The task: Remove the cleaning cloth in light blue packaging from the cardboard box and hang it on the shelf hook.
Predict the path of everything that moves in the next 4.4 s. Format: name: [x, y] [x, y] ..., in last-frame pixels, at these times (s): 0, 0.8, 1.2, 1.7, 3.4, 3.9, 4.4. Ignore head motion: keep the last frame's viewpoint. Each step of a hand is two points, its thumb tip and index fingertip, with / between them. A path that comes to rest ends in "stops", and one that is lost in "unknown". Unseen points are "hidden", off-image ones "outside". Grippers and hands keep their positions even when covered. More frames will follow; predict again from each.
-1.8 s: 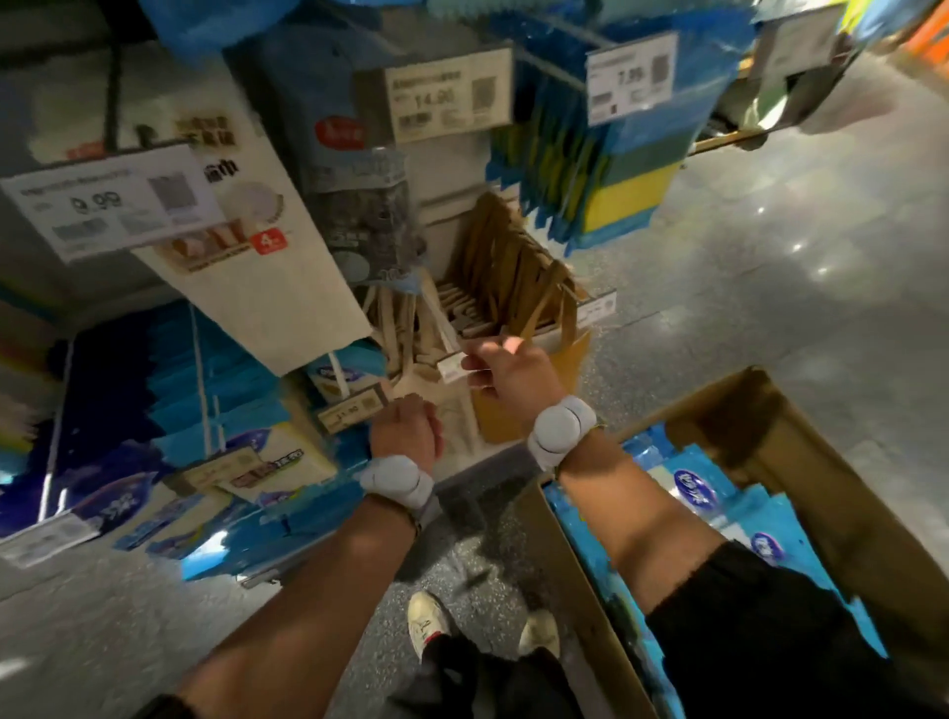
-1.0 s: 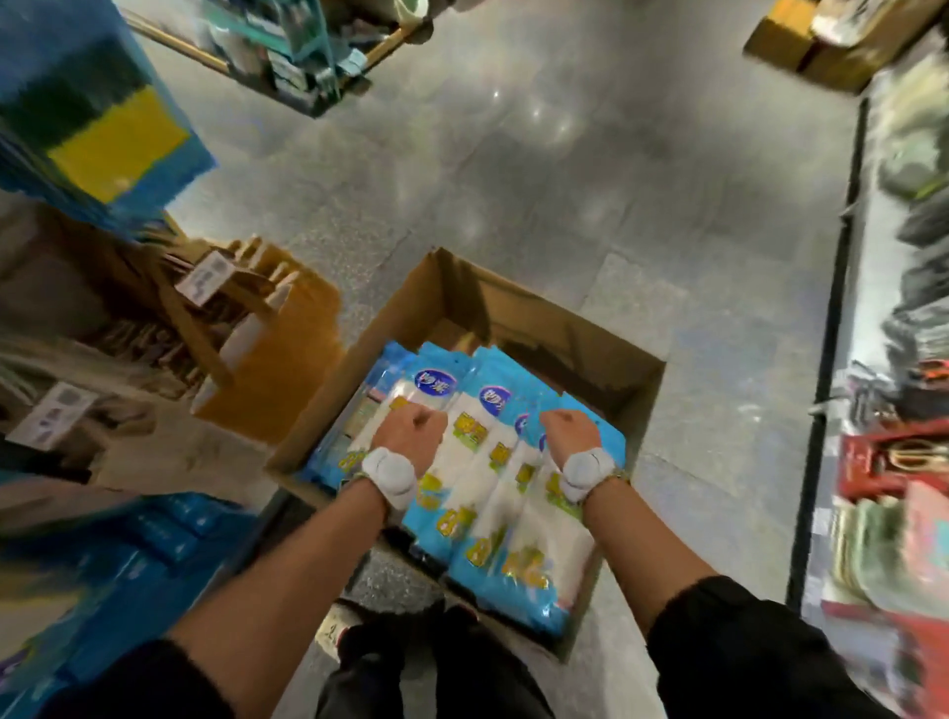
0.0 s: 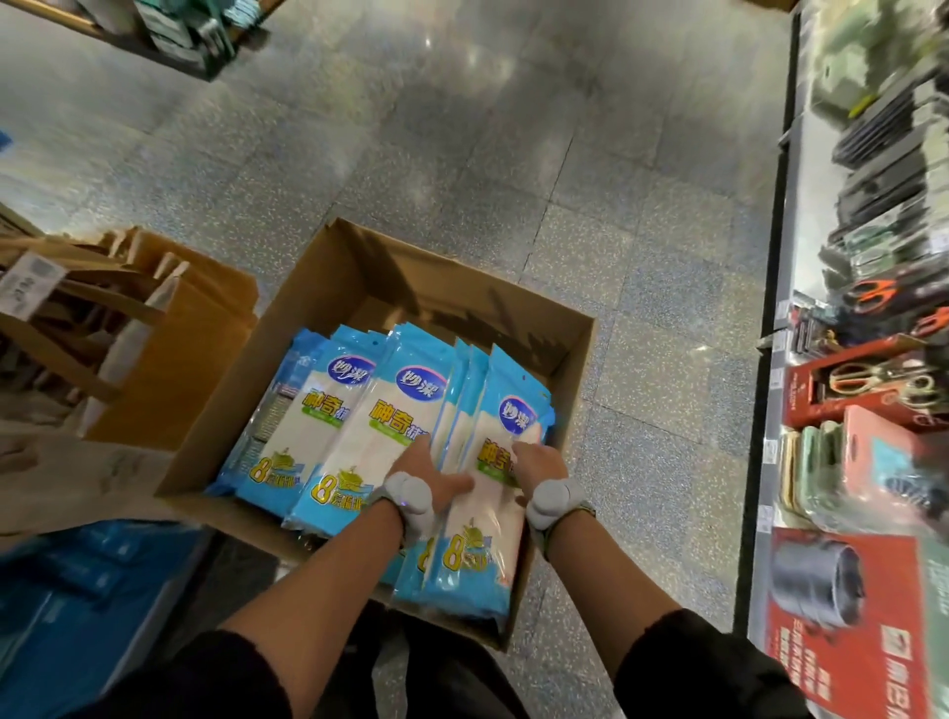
light blue cleaning cloth pack: [483, 492] [245, 529] [5, 701] outside outside outside hidden
light blue cleaning cloth pack: [457, 430] hidden hidden outside outside outside outside
left hand: [475, 482]/[444, 455] [87, 367]/[172, 372] outside outside outside outside outside
right hand: [515, 455]/[510, 464] [251, 406]/[250, 418] outside/[73, 437] outside outside outside outside

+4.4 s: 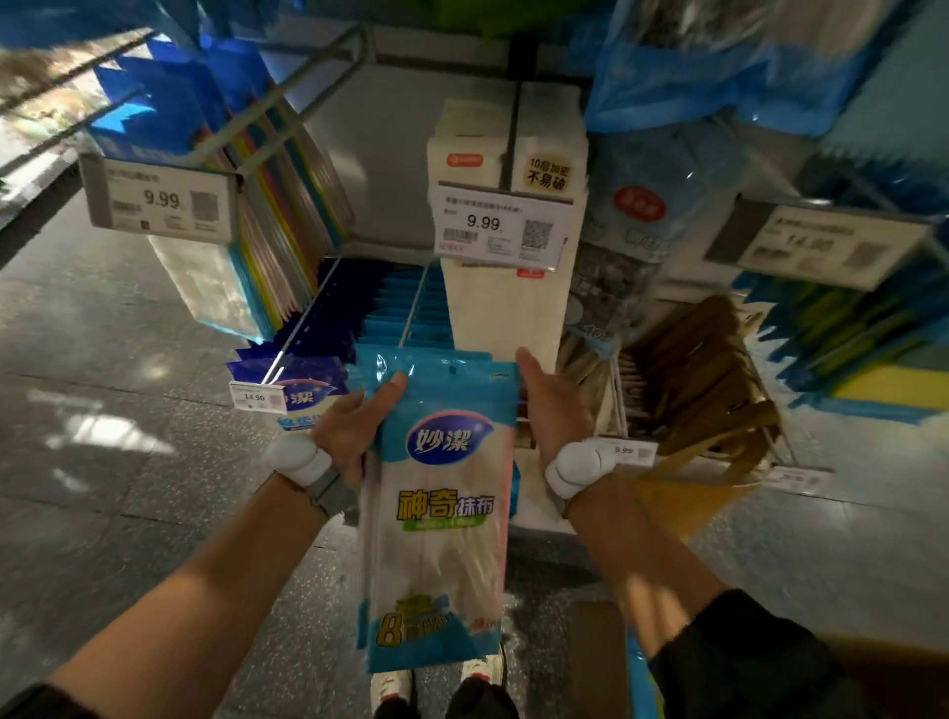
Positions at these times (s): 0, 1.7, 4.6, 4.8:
light blue cleaning cloth pack: [442, 507] [513, 465] hidden hidden
light blue cleaning cloth pack: hidden [410, 484] [502, 402] [502, 402]
left hand: [401, 372]/[414, 377] [400, 370]/[411, 379] [533, 418]/[534, 446] [607, 496]/[610, 525]
right hand: [517, 352]/[503, 385] [541, 394]/[536, 408] [602, 431]/[577, 447] [702, 520]/[666, 542]

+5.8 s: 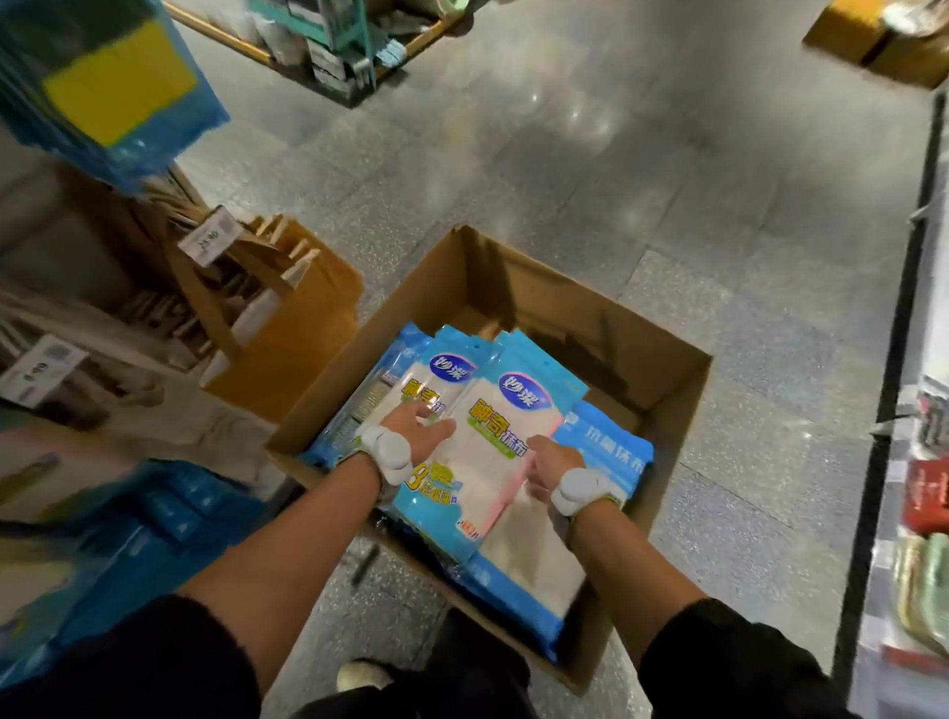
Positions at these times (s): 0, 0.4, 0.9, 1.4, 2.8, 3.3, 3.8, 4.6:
light blue cleaning cloth pack: [486, 445] [495, 443] [482, 408] [259, 506] [33, 585] outside outside hidden
light blue cleaning cloth pack: hidden hidden hidden [181, 491] outside outside outside outside
left hand: [454, 425]/[429, 416] [489, 448]/[440, 435] [458, 433]/[457, 428] [193, 351]/[240, 359] outside outside outside outside
right hand: [526, 445]/[526, 466] [522, 444]/[519, 457] [513, 357]/[501, 373] [313, 388]/[303, 399] [10, 469]/[64, 467] outside outside outside

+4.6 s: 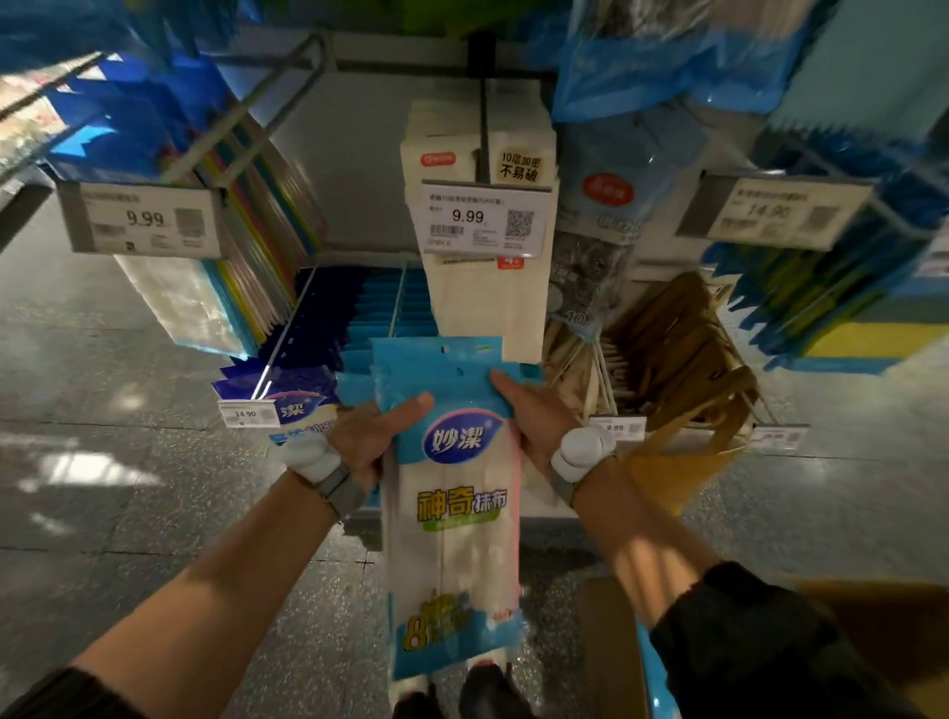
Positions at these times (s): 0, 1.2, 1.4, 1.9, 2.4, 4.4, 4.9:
light blue cleaning cloth pack: [451, 507] [501, 474] [509, 474] [514, 483] hidden hidden hidden
light blue cleaning cloth pack: hidden [400, 453] [401, 460] [408, 472] [441, 496] [479, 417] [483, 405]
left hand: [442, 401]/[443, 388] [360, 346]/[387, 361] [365, 358]/[390, 370] [384, 360]/[402, 384] [414, 399]/[426, 399] unknown
right hand: [489, 370]/[479, 374] [535, 412]/[520, 420] [530, 415]/[526, 426] [528, 411]/[526, 422] [530, 368]/[534, 371] [529, 393]/[524, 398] unknown

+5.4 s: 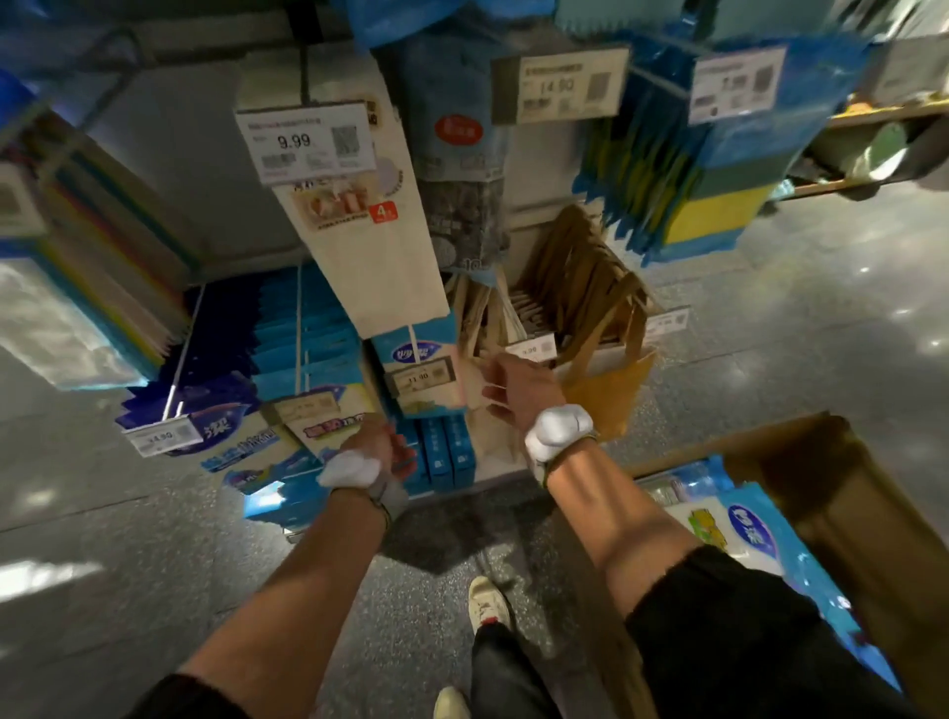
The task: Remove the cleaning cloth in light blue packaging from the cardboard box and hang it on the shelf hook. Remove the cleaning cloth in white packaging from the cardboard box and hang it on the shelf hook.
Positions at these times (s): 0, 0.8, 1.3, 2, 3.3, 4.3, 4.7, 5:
left hand: [378, 418]/[394, 436] [787, 625]/[796, 674] outside outside/[745, 703] outside outside outside outside
right hand: [498, 356]/[483, 371] outside/[897, 705] outside outside outside outside outside/[330, 599] [136, 579]/[217, 511]

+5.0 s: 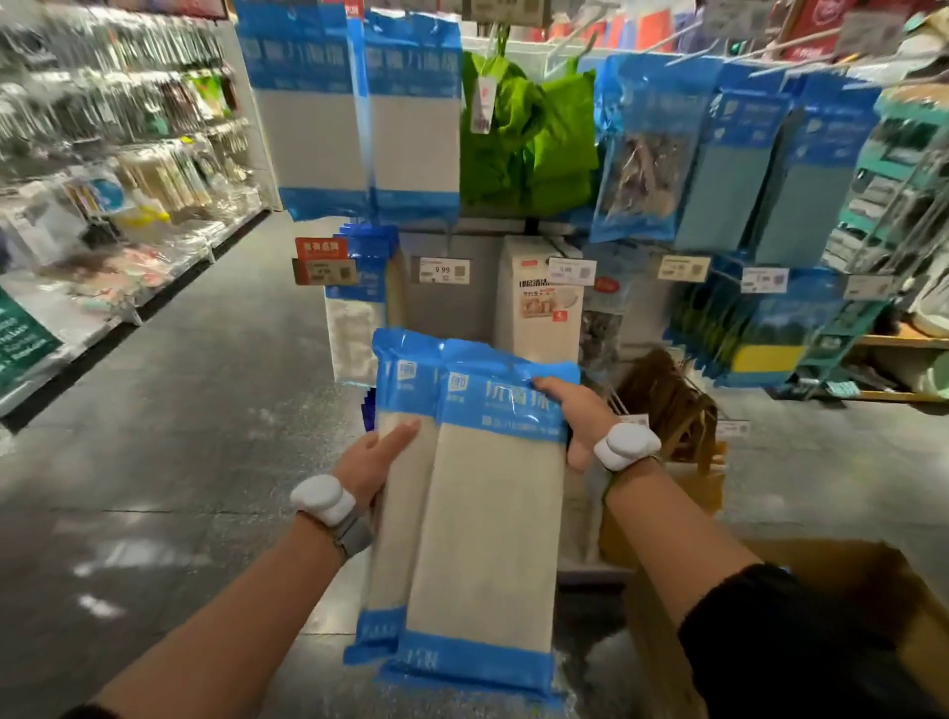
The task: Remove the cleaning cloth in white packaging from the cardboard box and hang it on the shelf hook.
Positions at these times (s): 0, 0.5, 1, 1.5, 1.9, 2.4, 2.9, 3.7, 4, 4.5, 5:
white cleaning cloth pack with blue ends: [486, 526] [538, 406] [479, 330] [436, 309] [439, 301] [444, 294] [447, 276] [431, 237] stops
white cleaning cloth pack with blue ends: [397, 504] [430, 416] [425, 411] [404, 387] [403, 377] [400, 367] [397, 374] [403, 380] [426, 374] [433, 363] [440, 351]
white cleaning cloth pack with blue ends: hidden hidden hidden hidden hidden hidden hidden [372, 316] [356, 382] [362, 380] [364, 379]
left hand: [422, 422]/[423, 440] [425, 381]/[426, 379] [414, 381]/[419, 378] [404, 362]/[412, 349] [405, 359]/[414, 352] [397, 350]/[407, 345] [401, 349]/[404, 345] [386, 312]/[402, 324] [369, 304]/[378, 329] [372, 306]/[379, 340] [367, 308]/[372, 350]
right hand: [524, 384]/[525, 390] [523, 337]/[522, 338] [482, 298]/[478, 306] [463, 283]/[455, 288] [466, 280]/[459, 288] [461, 256]/[468, 269] [466, 246]/[469, 254] [457, 296]/[453, 300] [454, 299]/[452, 298] [464, 285]/[459, 286] [456, 268]/[458, 278]

